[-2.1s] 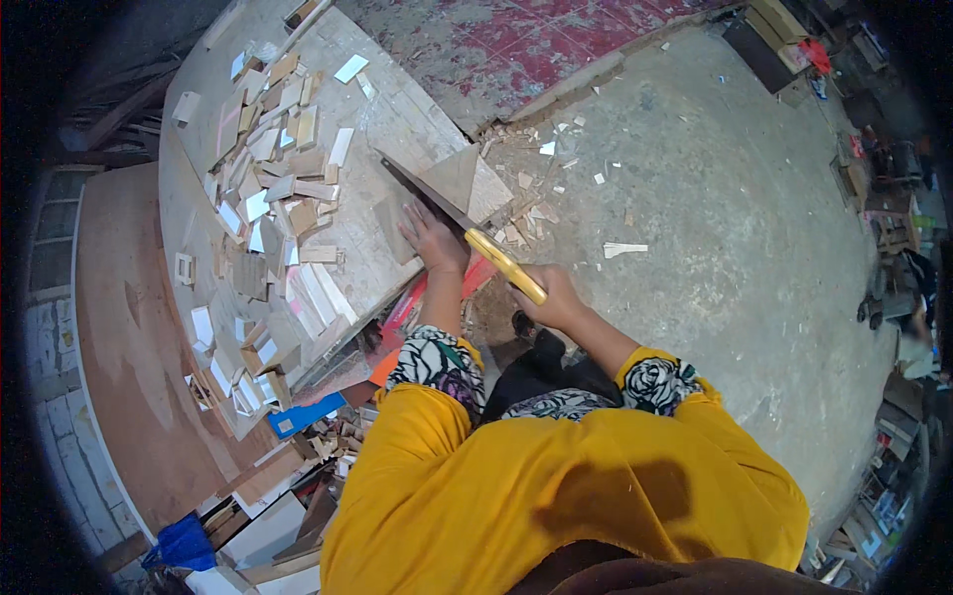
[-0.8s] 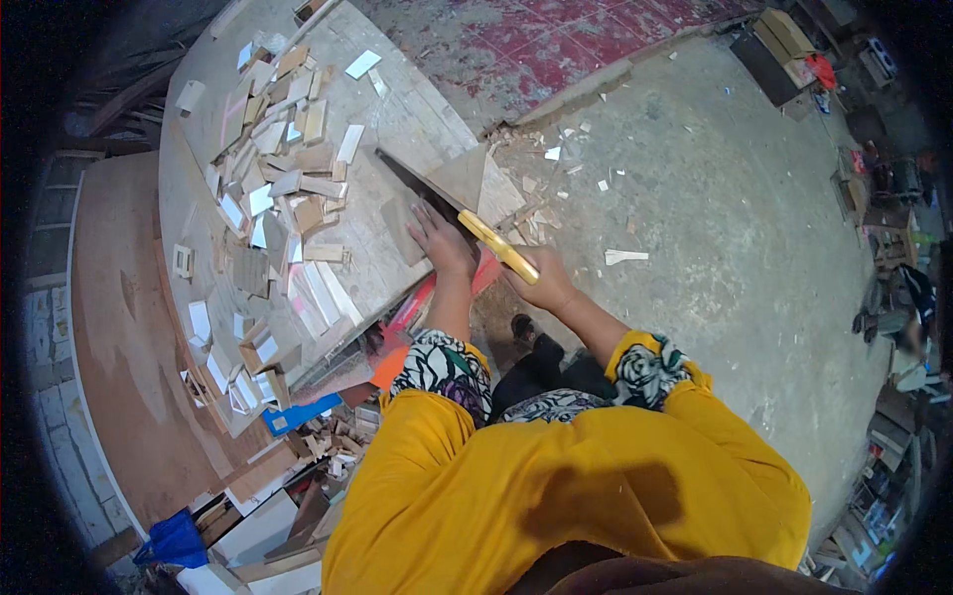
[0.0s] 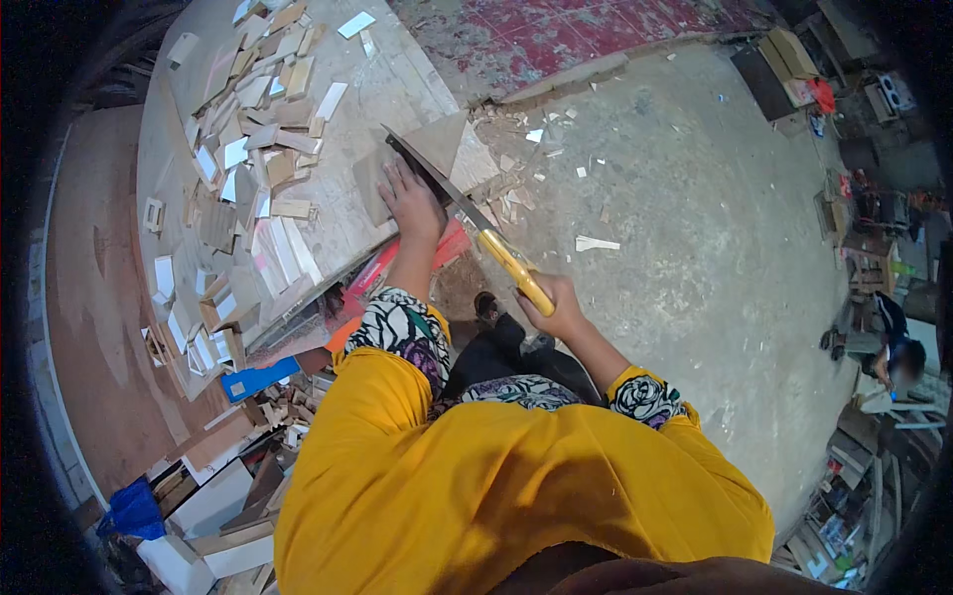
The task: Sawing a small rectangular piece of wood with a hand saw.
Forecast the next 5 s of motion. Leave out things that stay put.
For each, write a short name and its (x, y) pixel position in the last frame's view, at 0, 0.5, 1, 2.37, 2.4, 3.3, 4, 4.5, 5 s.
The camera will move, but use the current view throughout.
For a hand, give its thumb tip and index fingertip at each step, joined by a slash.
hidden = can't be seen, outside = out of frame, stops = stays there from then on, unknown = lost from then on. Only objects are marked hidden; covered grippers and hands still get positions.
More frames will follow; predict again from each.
hand saw with yellow handle: (469, 213) (485, 226) (487, 228) (471, 217) (472, 220) (468, 218) (457, 236) (441, 219) (432, 208)
small thin brown wooden board: (414, 164) (415, 167) (413, 165) (416, 163) (417, 166) (416, 165) (413, 184) (414, 181) (412, 176)
left hand: (424, 191)/(407, 166) (430, 195)/(410, 167) (428, 195)/(410, 166) (400, 153)/(389, 141) (400, 152)/(389, 141) (394, 157)/(385, 144) (388, 182)/(381, 169) stops
right hand: (518, 296)/(522, 291) (540, 311)/(544, 304) (538, 311)/(544, 307) (509, 316)/(519, 316) (514, 317)/(523, 317) (515, 304)/(524, 301) (498, 310)/(497, 303) (483, 292)/(484, 283) (481, 296)/(483, 292)

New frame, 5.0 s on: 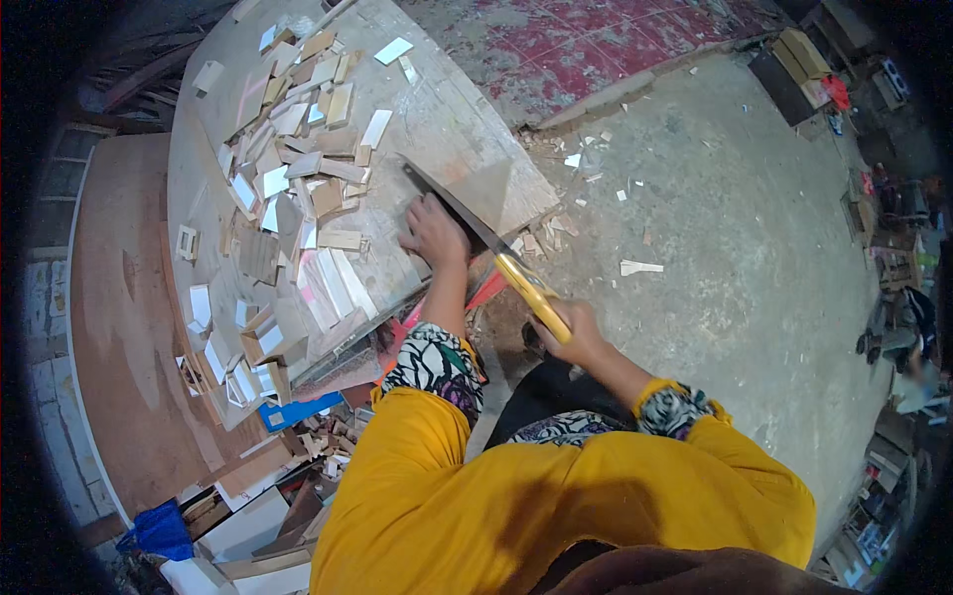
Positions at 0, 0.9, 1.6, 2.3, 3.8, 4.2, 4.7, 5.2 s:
hand saw with yellow handle: (487, 239) (466, 223) (502, 255) (495, 231) (517, 244) (513, 261) (471, 229) (485, 242)
small thin brown wooden board: (459, 207) (457, 205) (458, 212) (441, 198) (448, 199) (451, 204) stops
left hand: (435, 211)/(429, 199) (433, 209)/(428, 195) (433, 211)/(425, 198) (422, 202)/(409, 194) (427, 201)/(414, 192) stops
right hand: (542, 328)/(543, 324) (523, 303)/(522, 291) (551, 330)/(549, 318) (557, 301)/(559, 295) (566, 323)/(572, 319) (570, 342)/(577, 336) (525, 308)/(526, 300) (537, 324)/(537, 315)

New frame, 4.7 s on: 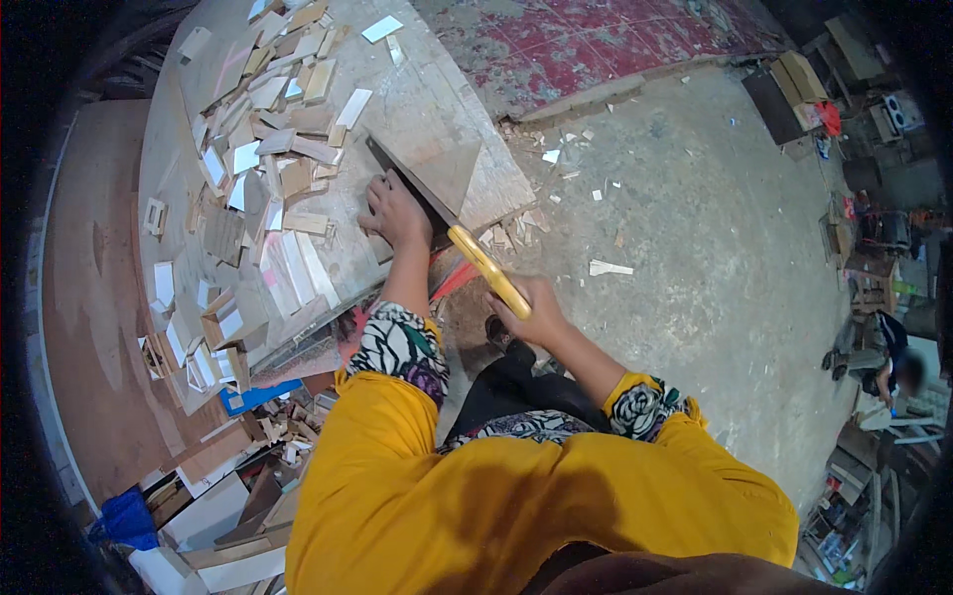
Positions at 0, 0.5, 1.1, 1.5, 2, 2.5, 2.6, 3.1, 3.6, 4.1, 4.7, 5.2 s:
hand saw with yellow handle: (445, 219) (458, 234) (463, 231) (463, 236) (457, 231) (464, 238) (453, 230) (463, 231) (463, 227) (482, 227) (463, 231) (466, 231)
small thin brown wooden board: (429, 189) (427, 195) (433, 193) (440, 197) (435, 197) (443, 204) (441, 199) (437, 193) (431, 190) (440, 193) stops
left hand: (398, 190)/(392, 177) (400, 190)/(395, 179) (402, 187)/(397, 171) (409, 182)/(403, 172) (409, 182)/(404, 170) (416, 190)/(412, 180) (415, 188)/(411, 178) (410, 182)/(407, 172) (403, 180)/(400, 174) (416, 180)/(406, 169) (408, 183)/(402, 176) (406, 182)/(401, 176)
right hand: (495, 305)/(496, 296) (505, 322)/(506, 313) (507, 320)/(515, 315) (500, 321)/(506, 317) (493, 312)/(502, 308) (501, 330)/(504, 321) (492, 321)/(497, 313) (508, 320)/(511, 315) (511, 310)/(519, 309) (529, 302)/(535, 301) (511, 328)/(514, 319) (511, 325)/(515, 317)

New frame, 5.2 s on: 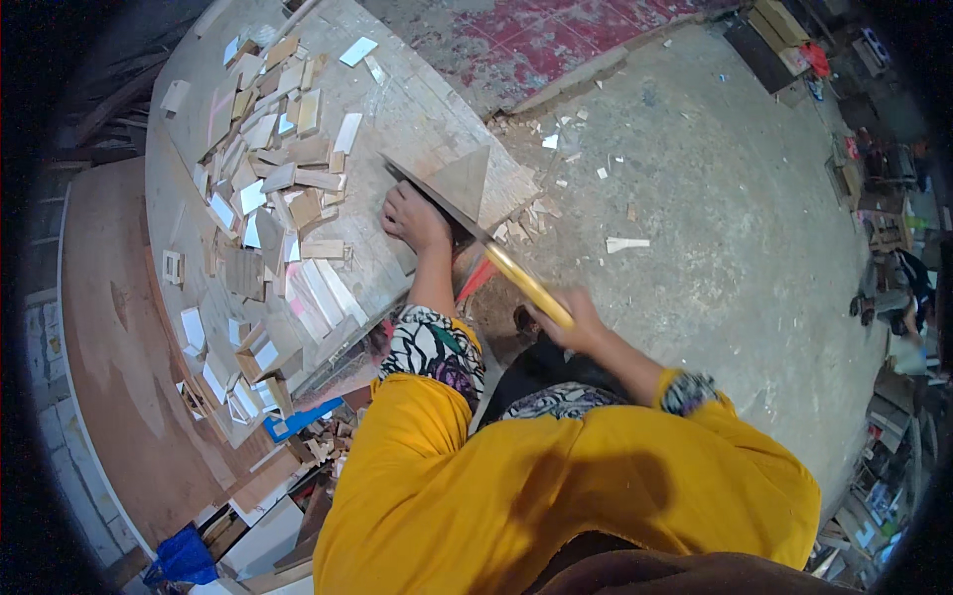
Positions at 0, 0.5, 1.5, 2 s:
hand saw with yellow handle: (476, 234) (500, 227) (542, 174) (430, 133)
small thin brown wooden board: (444, 199) (440, 192) (438, 194) (425, 212)
left hand: (411, 195)/(405, 189) (409, 188)/(400, 184) (466, 224)/(417, 179) (457, 251)/(409, 185)
right hand: (534, 317)/(537, 309) (562, 298)/(571, 295) (607, 265)/(613, 256) (521, 171)/(515, 156)

